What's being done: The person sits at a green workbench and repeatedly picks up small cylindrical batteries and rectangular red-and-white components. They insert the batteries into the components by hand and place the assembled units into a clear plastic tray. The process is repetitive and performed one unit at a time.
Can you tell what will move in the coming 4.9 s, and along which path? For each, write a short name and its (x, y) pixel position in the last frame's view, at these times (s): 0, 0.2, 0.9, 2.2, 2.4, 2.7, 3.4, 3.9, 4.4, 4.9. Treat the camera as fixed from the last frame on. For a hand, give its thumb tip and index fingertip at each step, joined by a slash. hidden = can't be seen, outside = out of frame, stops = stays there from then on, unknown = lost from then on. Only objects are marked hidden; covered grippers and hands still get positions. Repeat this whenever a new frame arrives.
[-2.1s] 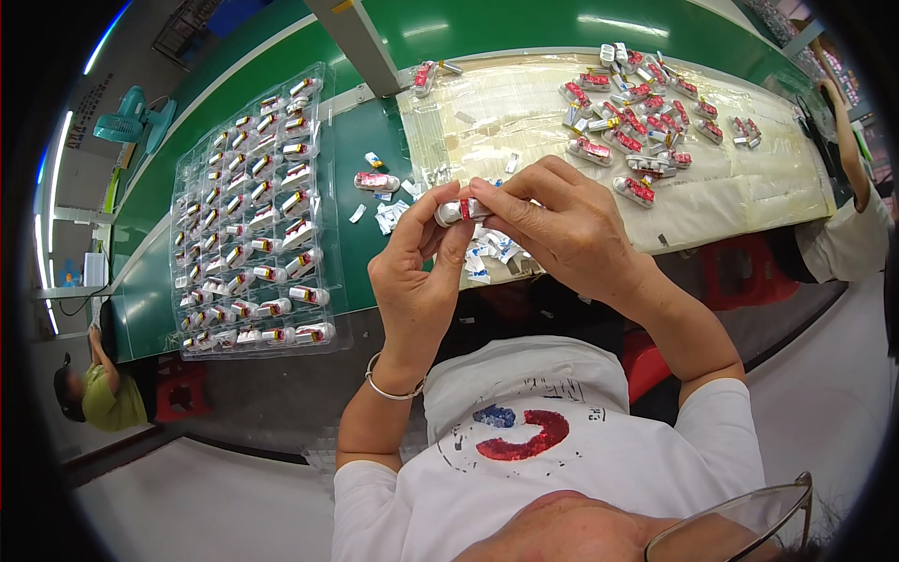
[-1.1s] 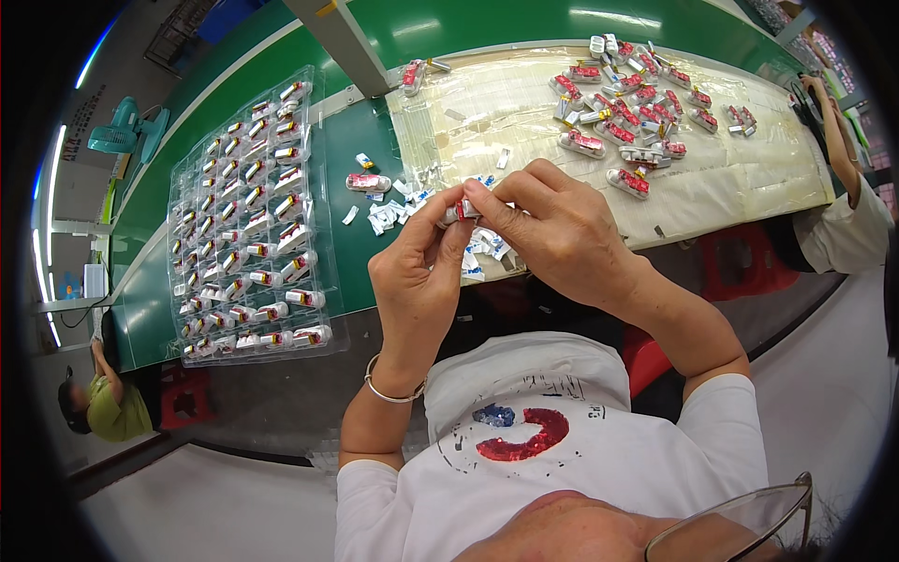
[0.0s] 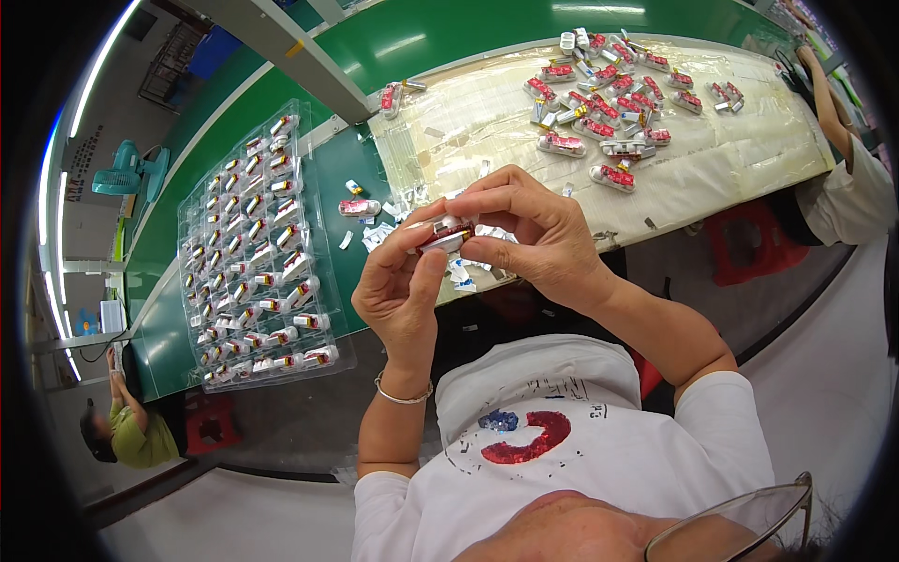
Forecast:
red-and-white component with battery: (445, 236) (444, 242) (428, 217) (349, 224) (244, 233) (191, 247) hidden hidden hidden hidden
red-and-white component with battery: (391, 98) (391, 98) (391, 98) (391, 98) (391, 98) (391, 98) (398, 103) (397, 212) (441, 261) (436, 265)
left hand: (436, 253)/(424, 227) (437, 258)/(424, 234) (390, 222)/(397, 205) (347, 229)/(339, 213) (239, 242)/(238, 234) (190, 249)/(187, 248) (219, 223)/(218, 210) (417, 191)/(428, 167) (438, 225)/(456, 218) (432, 232)/(443, 227)
right hand: (469, 255)/(454, 206) (468, 258)/(453, 209) (446, 230)/(430, 196) (417, 171)/(407, 156) (422, 102)/(416, 77) (429, 94)/(425, 85) (431, 84)/(419, 77) (435, 177)/(418, 164) (478, 217)/(452, 214) (466, 231)/(472, 227)

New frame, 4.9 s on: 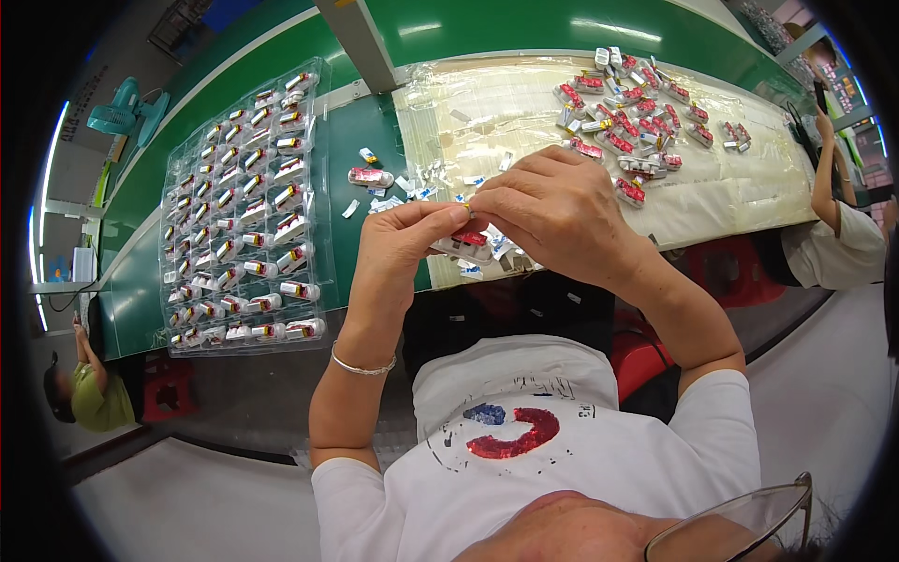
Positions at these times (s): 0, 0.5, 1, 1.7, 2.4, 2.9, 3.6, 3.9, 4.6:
red-and-white component with battery: (465, 243) (461, 240) (464, 236) (465, 234) (467, 230) (467, 225) (475, 227) (458, 205) (449, 209)
left hand: (456, 211)/(465, 209) (451, 209)/(460, 207) (455, 204)/(462, 203) (457, 204)/(462, 203) (457, 199)/(463, 196) (457, 197)/(462, 192) (453, 202)/(477, 184) (465, 212)/(455, 173) (463, 221)/(448, 190)
right hand: (494, 215)/(502, 212) (495, 216)/(488, 207) (490, 218)/(507, 210) (488, 213)/(494, 205) (488, 207)/(491, 198) (493, 184)/(496, 185) (494, 194)/(479, 177) (500, 187)/(488, 168) (491, 216)/(473, 188)

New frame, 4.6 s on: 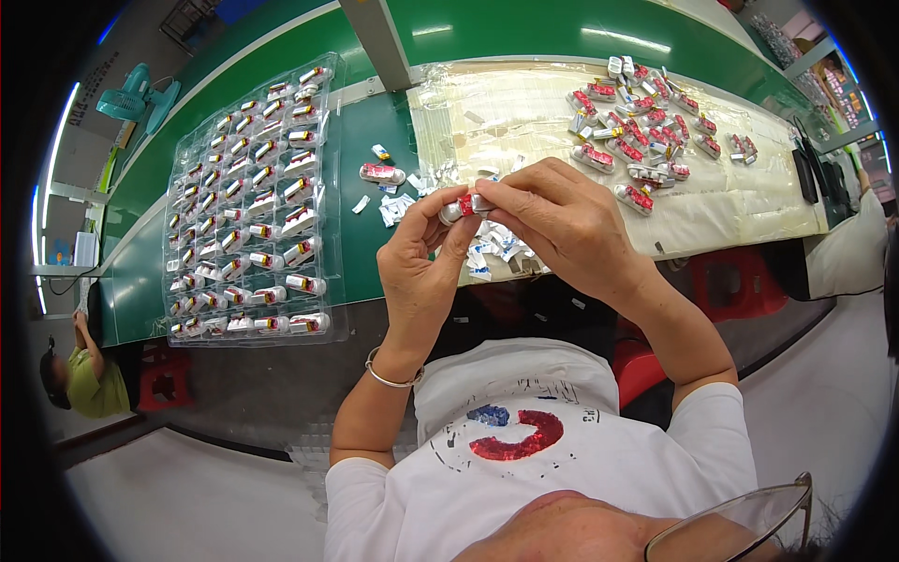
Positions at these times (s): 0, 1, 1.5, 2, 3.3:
red-and-white component with battery: (465, 207) (457, 227) (478, 238) (477, 239) (460, 203)
left hand: (476, 220)/(462, 189) (471, 236)/(464, 209) (478, 255)/(464, 223) (482, 255)/(469, 224) (434, 196)/(449, 181)
right hand: (504, 216)/(488, 187) (497, 240)/(479, 205) (505, 258)/(500, 212) (505, 251)/(499, 219) (486, 205)/(476, 191)

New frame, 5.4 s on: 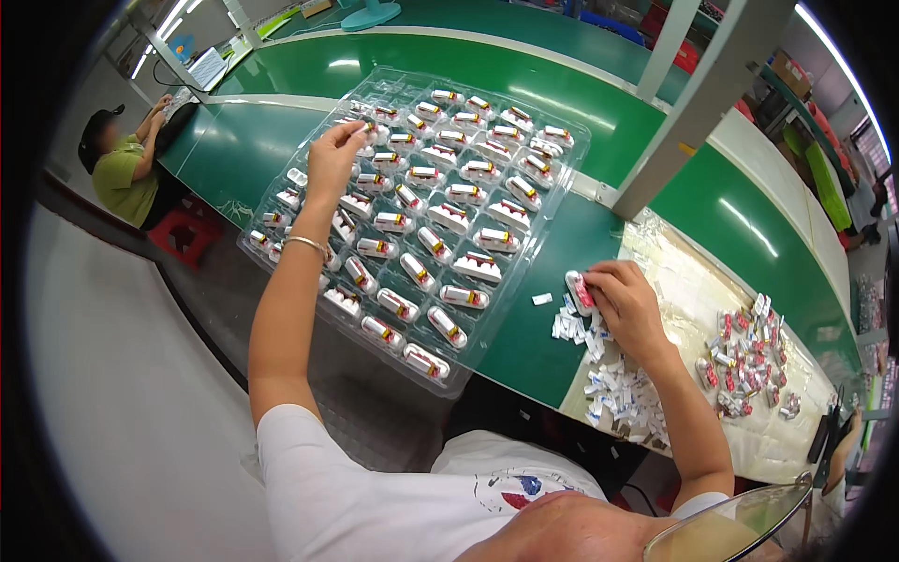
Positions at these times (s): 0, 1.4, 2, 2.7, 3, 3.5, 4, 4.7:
red-and-white component with battery: (580, 291) (640, 348) (637, 404) (618, 395) (623, 398) (624, 401) (612, 389) (647, 393)
left hand: (361, 134)/(362, 125) (644, 330)/(654, 301) (639, 372)/(640, 369) (619, 360)/(619, 363) (628, 364)/(625, 368) (629, 366)/(625, 369) (620, 360)/(624, 357) (638, 409)/(642, 341)
right hand: (600, 291)/(589, 273) (656, 335)/(656, 314) (663, 398)/(670, 395) (644, 388)/(652, 385) (644, 389)/(655, 387) (648, 387)/(656, 389) (688, 377)/(681, 369) (678, 386)/(672, 361)

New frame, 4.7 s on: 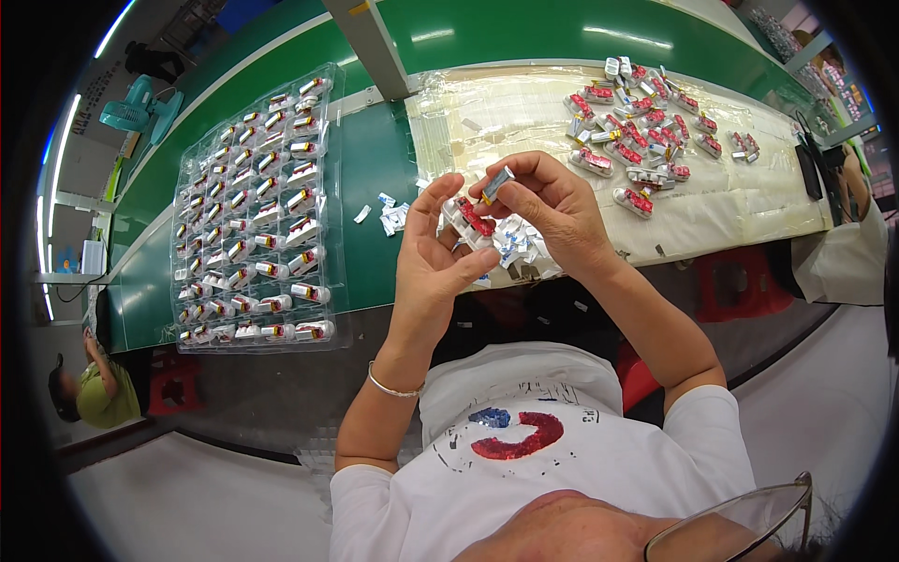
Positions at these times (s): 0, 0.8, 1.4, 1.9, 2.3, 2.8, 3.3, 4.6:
red-and-white component with battery: (471, 221) (454, 216) (451, 224) (451, 224) (440, 230) (461, 242) (454, 248) (445, 222)
left hand: (486, 243)/(451, 179) (458, 229)/(444, 196) (456, 235)/(444, 201) (455, 235)/(445, 201) (452, 241)/(438, 210) (460, 261)/(436, 239) (466, 266)/(439, 227) (425, 221)/(437, 198)
right hand: (505, 190)/(489, 173) (495, 230)/(471, 197) (499, 237)/(472, 204) (501, 238)/(477, 206) (488, 241)/(461, 208) (485, 253)/(471, 206) (484, 256)/(476, 225) (473, 220)/(465, 210)

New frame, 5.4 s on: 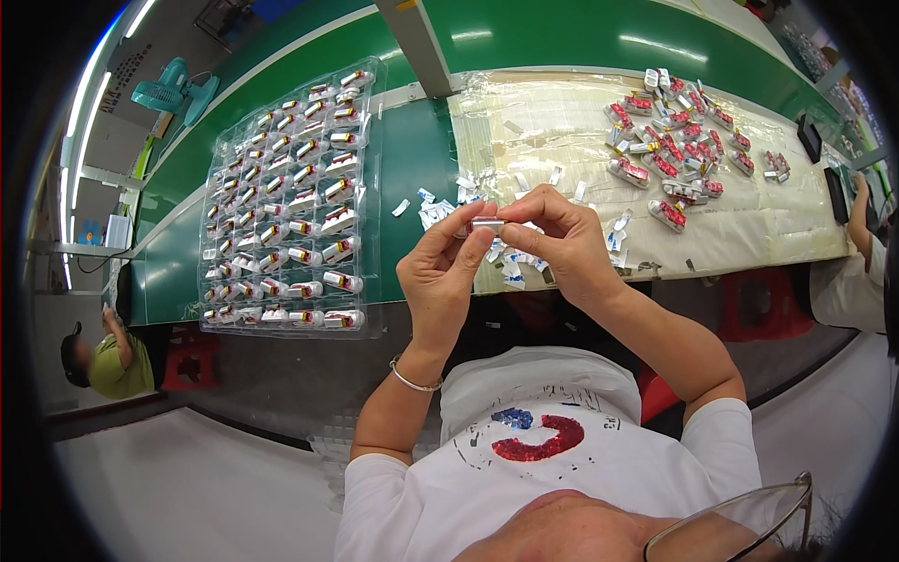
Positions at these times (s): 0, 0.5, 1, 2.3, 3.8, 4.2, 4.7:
red-and-white component with battery: (485, 226) (478, 217) (404, 199) hidden hidden hidden hidden
bunch of red-and-white components: (663, 171) (663, 171) (663, 171) (663, 171) (551, 143) (533, 142) (537, 137)
left hand: (488, 237)/(476, 201) (450, 220)/(461, 188) (399, 210)/(396, 192) (219, 166)/(221, 159) (557, 247)/(550, 199) (559, 199)/(542, 139) (683, 248)/(705, 194)
right hand: (507, 234)/(504, 223) (506, 211)/(495, 205) (476, 231)/(464, 209) (517, 195)/(510, 182) (534, 173)/(531, 134) (633, 113)/(634, 86) (649, 104)/(642, 76)

